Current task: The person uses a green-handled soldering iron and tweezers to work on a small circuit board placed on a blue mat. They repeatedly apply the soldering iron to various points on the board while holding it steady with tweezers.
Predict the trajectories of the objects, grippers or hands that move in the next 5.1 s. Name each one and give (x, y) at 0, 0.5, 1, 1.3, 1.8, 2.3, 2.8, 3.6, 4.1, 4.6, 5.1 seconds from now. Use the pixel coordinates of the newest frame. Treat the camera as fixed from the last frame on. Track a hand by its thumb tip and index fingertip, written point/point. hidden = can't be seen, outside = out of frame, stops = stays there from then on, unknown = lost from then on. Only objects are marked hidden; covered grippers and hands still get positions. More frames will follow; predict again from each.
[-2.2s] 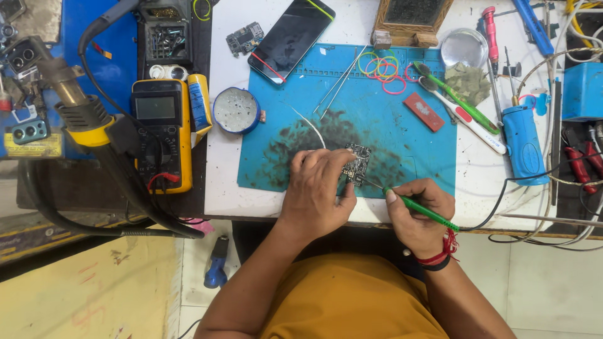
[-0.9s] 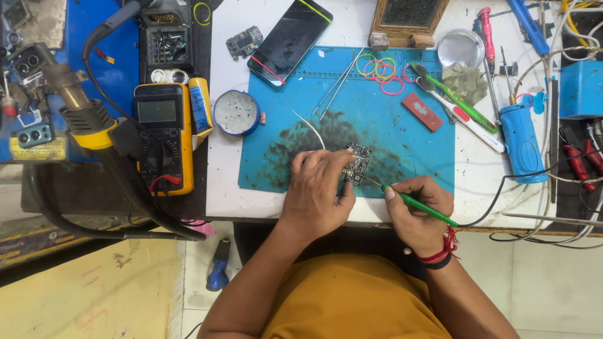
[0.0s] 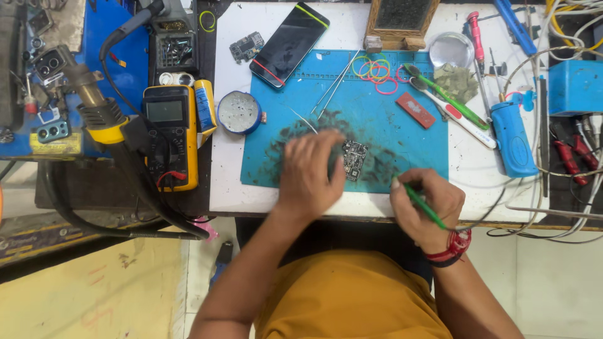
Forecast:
green-handled soldering iron: (415, 197) (421, 190) (416, 189) (412, 190) (412, 189) (406, 190) (407, 197) (403, 197) stops
metal tweezers: (335, 85) (332, 86) (199, 119) (211, 112) (205, 116) (309, 152) (320, 159) stops
left hand: (341, 157)/(340, 133) (329, 98)/(325, 98) (224, 108)/(218, 100) (230, 104)/(227, 97) (235, 107)/(231, 102) (329, 162)/(328, 154) (338, 168)/(336, 160) stops
right hand: (400, 179)/(405, 179) (412, 179)/(416, 177) (405, 178)/(410, 176) (402, 180)/(406, 178) (401, 180)/(406, 177) (392, 182)/(397, 178) (392, 186)/(398, 187) (388, 187)/(394, 187) stops

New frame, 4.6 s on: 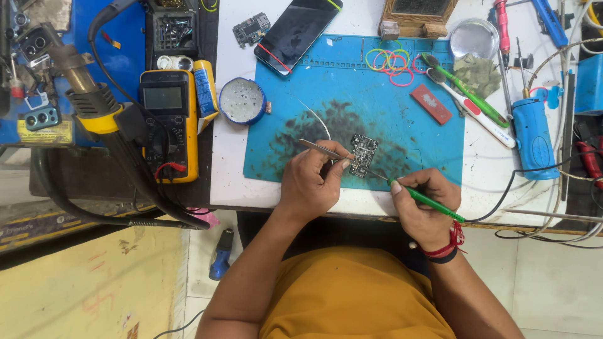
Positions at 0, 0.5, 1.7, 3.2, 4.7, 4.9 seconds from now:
green-handled soldering iron: (414, 194) (412, 194) (411, 194) (482, 157) (414, 196) (414, 196)
right hand: (398, 183)/(403, 183) (398, 184)/(402, 184) (396, 184)/(402, 183) (471, 141)/(481, 142) (398, 186)/(406, 188) (398, 185)/(405, 186)

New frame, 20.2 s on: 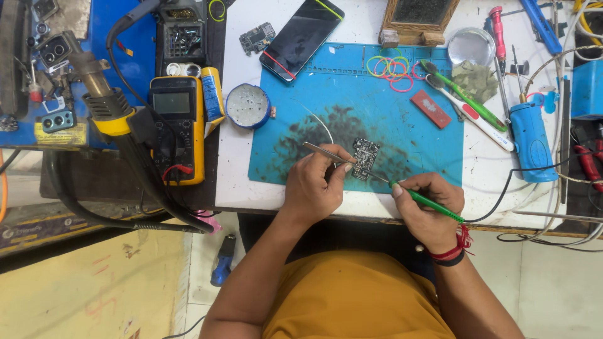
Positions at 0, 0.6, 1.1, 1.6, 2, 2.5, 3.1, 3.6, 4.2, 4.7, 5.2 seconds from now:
green-handled soldering iron: (413, 195) (415, 194) (425, 188) (384, 166) (402, 165) (417, 195) (416, 200) stops
metal tweezers: (331, 155) (331, 155) (325, 152) (303, 150) (322, 153) (330, 155) stops
left hand: (348, 166)/(347, 158) (348, 166)/(347, 157) (345, 162)/(344, 155) (329, 152)/(320, 142) (344, 160)/(342, 152) (349, 165)/(350, 158) stops
right hand: (398, 187)/(404, 186) (399, 187)/(404, 185) (408, 179)/(407, 169) (363, 181)/(370, 148) (385, 172)/(398, 149) (405, 185)/(409, 179) (401, 187)/(404, 184) stops

